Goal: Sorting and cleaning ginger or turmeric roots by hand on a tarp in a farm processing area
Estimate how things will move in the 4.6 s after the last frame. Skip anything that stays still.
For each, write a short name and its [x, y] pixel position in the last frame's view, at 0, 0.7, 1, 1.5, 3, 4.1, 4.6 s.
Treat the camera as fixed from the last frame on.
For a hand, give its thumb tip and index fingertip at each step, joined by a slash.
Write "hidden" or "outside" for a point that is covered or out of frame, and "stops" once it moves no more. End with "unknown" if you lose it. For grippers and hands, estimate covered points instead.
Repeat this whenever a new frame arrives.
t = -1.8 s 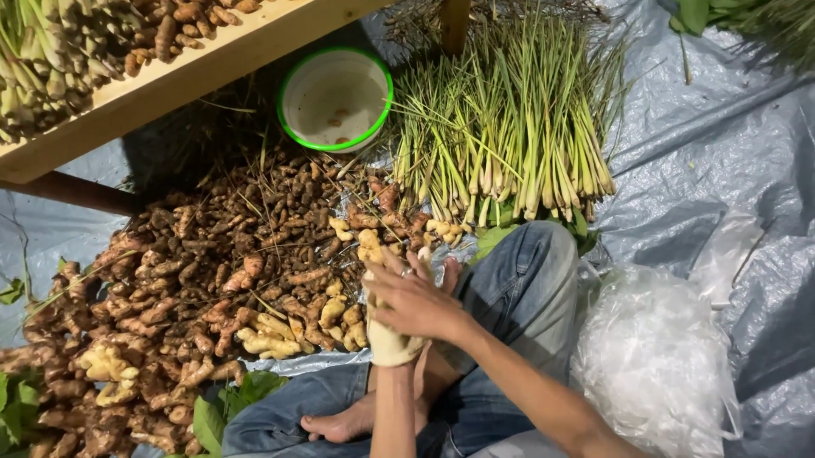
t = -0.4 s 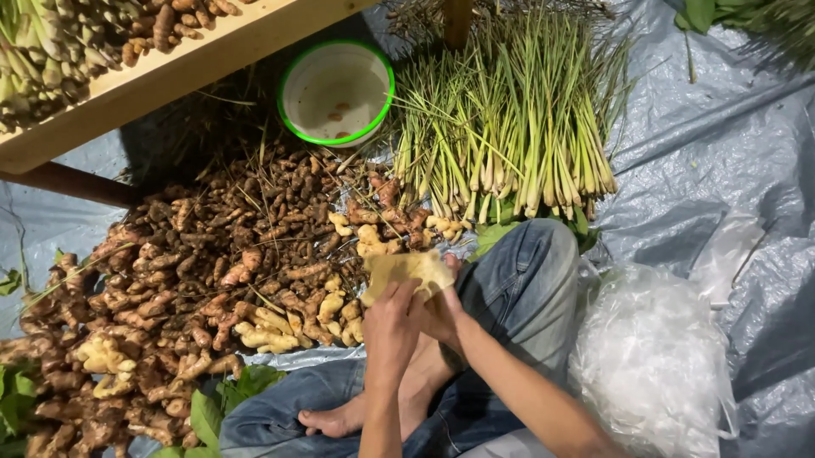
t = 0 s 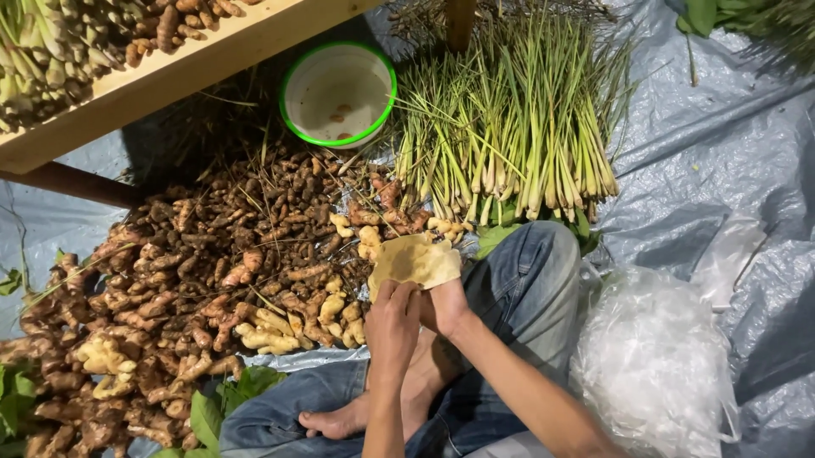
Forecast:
stained pale yellow cloth: [415, 263] [417, 267] [426, 278] [423, 280] [420, 277] [425, 274] [424, 270]
left hand: [418, 293]/[417, 287] [407, 279]/[421, 278] [383, 276]/[376, 256] [400, 277]/[385, 267] [384, 282]/[383, 260] [412, 294]/[406, 267] [375, 282]/[386, 271]
right hand: [445, 248]/[405, 256] [431, 237]/[401, 242] [449, 246]/[408, 242] [440, 253]/[393, 249] [462, 253]/[419, 256] [452, 258]/[429, 251] [444, 248]/[418, 246]

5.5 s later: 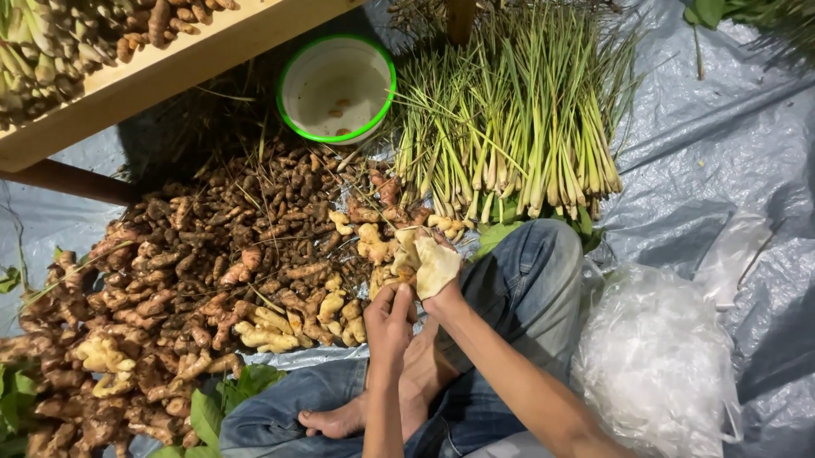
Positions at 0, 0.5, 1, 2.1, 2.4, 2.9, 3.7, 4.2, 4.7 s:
stained pale yellow cloth: [429, 261] [439, 253] [430, 256] [425, 269] [423, 266] [417, 262] [402, 265] [421, 278] [423, 275]
handful of brown turmeric roots: [399, 280] [393, 284] [404, 284] [370, 272] [366, 277] [403, 299] [437, 290] [372, 274] hidden
left hand: [401, 284]/[413, 292] [385, 287]/[400, 308] [415, 297]/[396, 263] [379, 286]/[358, 255] [381, 289]/[372, 262] [430, 300]/[418, 292] [454, 294]/[442, 275] [386, 278]/[372, 253] [399, 281]/[385, 251]
right hand: [431, 236]/[415, 231] [435, 225]/[425, 217] [419, 230]/[418, 225] [432, 251]/[417, 238] [428, 254]/[413, 239] [446, 248]/[413, 243] [452, 254]/[415, 257] [446, 252]/[426, 266] [445, 257]/[422, 266]

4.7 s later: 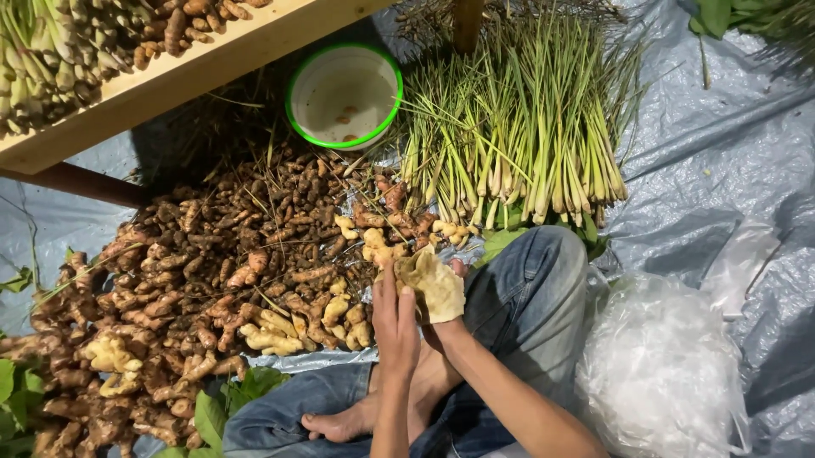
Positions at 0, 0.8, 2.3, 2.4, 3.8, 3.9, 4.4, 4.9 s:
stained pale yellow cloth: [430, 284] [425, 281] [430, 286] [429, 284] [399, 240] [404, 233] [405, 253] [395, 248]
handful of brown turmeric roots: hidden hidden [401, 289] [402, 290] hidden hidden [377, 269] [358, 258]
left hand: [407, 290]/[392, 260] [395, 291]/[388, 261] [398, 305]/[393, 277] [397, 305]/[393, 277] [367, 280]/[351, 242] [371, 266]/[356, 233] [357, 256]/[365, 229] [338, 248]/[355, 233]
right hand: [452, 265]/[429, 274] [481, 287]/[461, 287] [490, 296]/[466, 285] [486, 293]/[461, 282] [407, 222]/[411, 211] [396, 217]/[426, 194] [372, 240]/[368, 238] [385, 224]/[373, 227]

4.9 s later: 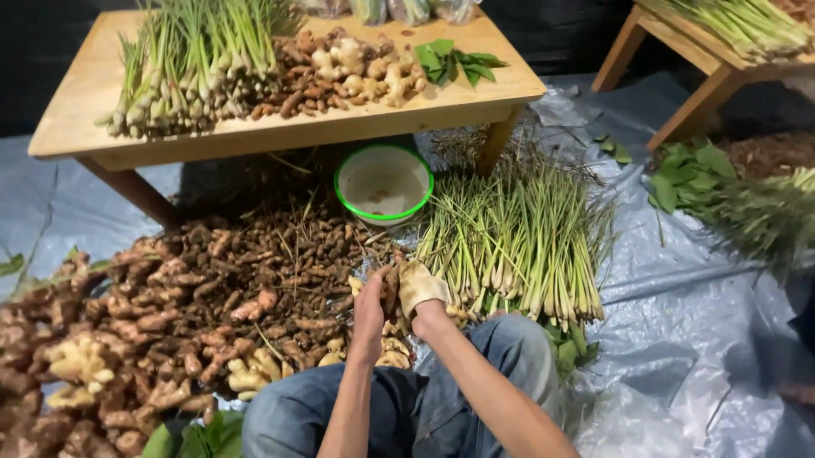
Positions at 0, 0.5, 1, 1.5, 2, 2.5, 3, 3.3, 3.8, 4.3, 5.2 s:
handful of brown turmeric roots: [390, 289] [380, 289] [373, 291] [377, 293] [387, 284] [396, 279] [398, 288] [395, 294] [395, 295] [403, 302] [403, 298]
left hand: [377, 276]/[389, 266] [372, 268]/[380, 261] [363, 272]/[374, 267] [376, 282]/[376, 266] [395, 297]/[387, 262] [404, 295]/[395, 260] [402, 285]/[402, 270] [391, 280]/[392, 269] [398, 289]/[391, 270] [396, 289]/[404, 277] [404, 296]/[406, 278]
right hand: [414, 265]/[403, 265] [407, 263]/[399, 264] [449, 280]/[446, 279] [440, 275]/[438, 274] [428, 269]/[427, 266] [429, 279]/[429, 275] [429, 281]/[430, 275] [429, 290]/[429, 283] [414, 274]/[416, 265] [416, 290]/[420, 278] [419, 288]/[425, 283]

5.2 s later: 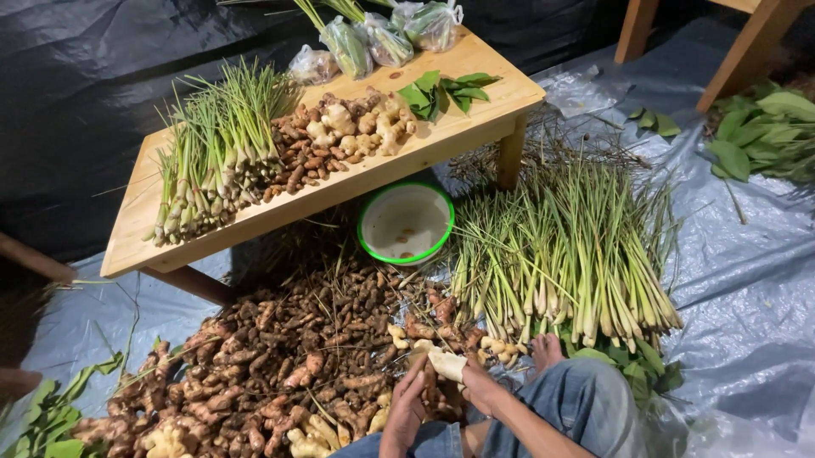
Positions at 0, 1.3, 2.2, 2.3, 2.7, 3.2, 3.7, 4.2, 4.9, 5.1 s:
handful of brown turmeric roots: [425, 377] [424, 380] [426, 393] [428, 393] [430, 396] [434, 401] [430, 395] [429, 377] stops
left hand: [425, 376]/[428, 354] [415, 366]/[424, 348] [409, 364]/[431, 358] [419, 373]/[431, 360] [416, 372]/[433, 363] [425, 372]/[434, 363] [418, 371]/[428, 360] [424, 365]/[429, 355] [428, 376]/[425, 358] [426, 381]/[421, 369]
right hand: [444, 362]/[454, 352] [445, 359]/[438, 370] [435, 376]/[431, 366] [434, 376]/[430, 365] [434, 380]/[426, 369] [435, 379]/[429, 368] [440, 375]/[432, 362] [437, 366]/[436, 361] [439, 354]/[440, 351] [433, 365]/[437, 354]

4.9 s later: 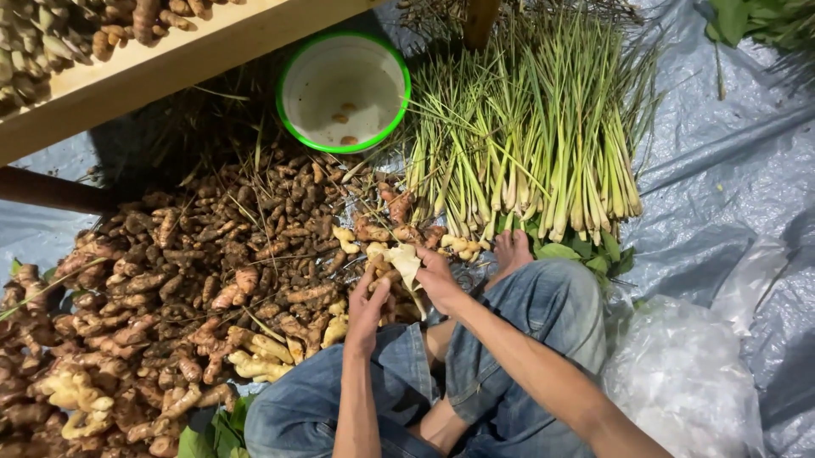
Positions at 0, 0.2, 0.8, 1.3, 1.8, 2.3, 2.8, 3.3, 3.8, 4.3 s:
handful of brown turmeric roots: [381, 282] [375, 279] [383, 289] [384, 289] [382, 275] [394, 280] [389, 272] [390, 279] [400, 280] [393, 282]
left hand: [383, 282]/[377, 261] [379, 285]/[373, 271] [391, 295]/[380, 277] [377, 288]/[378, 273] [372, 278]/[373, 260] [389, 283]/[387, 265] [368, 267]/[394, 275] [369, 265]/[397, 301] [398, 273]/[404, 296] [388, 276]/[398, 286]
right hand: [395, 258]/[395, 254] [389, 270]/[391, 257] [402, 269]/[393, 263] [394, 283]/[390, 270] [399, 267]/[394, 258] [410, 269]/[410, 259] [408, 257]/[405, 260] [396, 268]/[397, 261] [407, 260]/[410, 262] [402, 269]/[409, 276]

